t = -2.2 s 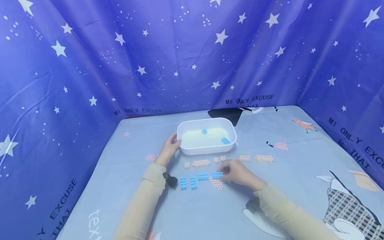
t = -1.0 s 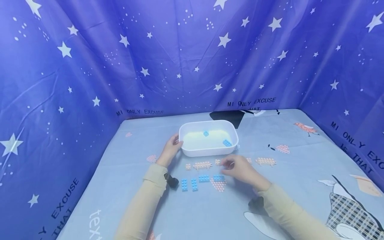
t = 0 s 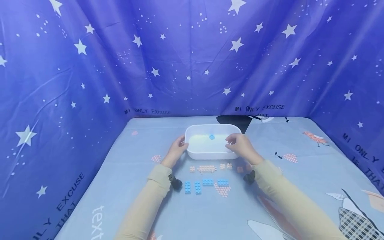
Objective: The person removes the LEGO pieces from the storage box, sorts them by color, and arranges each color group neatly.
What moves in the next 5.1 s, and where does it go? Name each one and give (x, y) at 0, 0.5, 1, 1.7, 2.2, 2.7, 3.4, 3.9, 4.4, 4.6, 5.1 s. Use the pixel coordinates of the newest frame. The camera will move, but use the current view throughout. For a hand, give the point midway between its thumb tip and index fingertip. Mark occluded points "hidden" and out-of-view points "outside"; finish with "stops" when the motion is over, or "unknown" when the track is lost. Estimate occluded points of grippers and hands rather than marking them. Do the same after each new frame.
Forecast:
blue rectangular LEGO brick: hidden hidden hidden (222, 149) (221, 147) (221, 143) (230, 148) (238, 169) (239, 180) stops
right hand: (229, 143) (228, 144) (229, 145) (227, 149) (227, 148) (227, 143) (237, 149) (243, 169) (243, 182) stops

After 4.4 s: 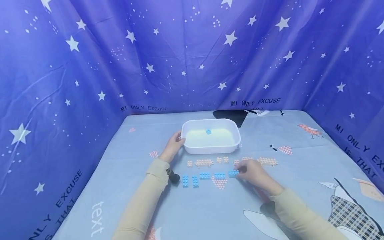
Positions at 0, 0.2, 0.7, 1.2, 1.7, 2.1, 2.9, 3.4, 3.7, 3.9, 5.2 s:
right hand: (239, 174) (238, 175) (238, 174) (239, 163) (238, 157) (233, 149) (221, 131) (215, 130) (214, 132) stops

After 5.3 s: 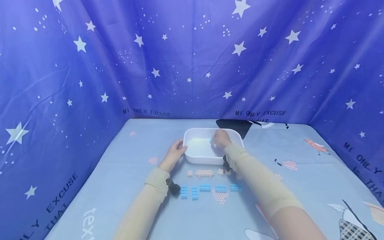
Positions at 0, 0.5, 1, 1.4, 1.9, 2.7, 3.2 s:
small blue square LEGO brick: (212, 141) (214, 140) (222, 138) (235, 141) (249, 164) (253, 187) (253, 187)
right hand: (217, 142) (218, 141) (225, 139) (238, 143) (253, 166) (255, 188) (255, 189)

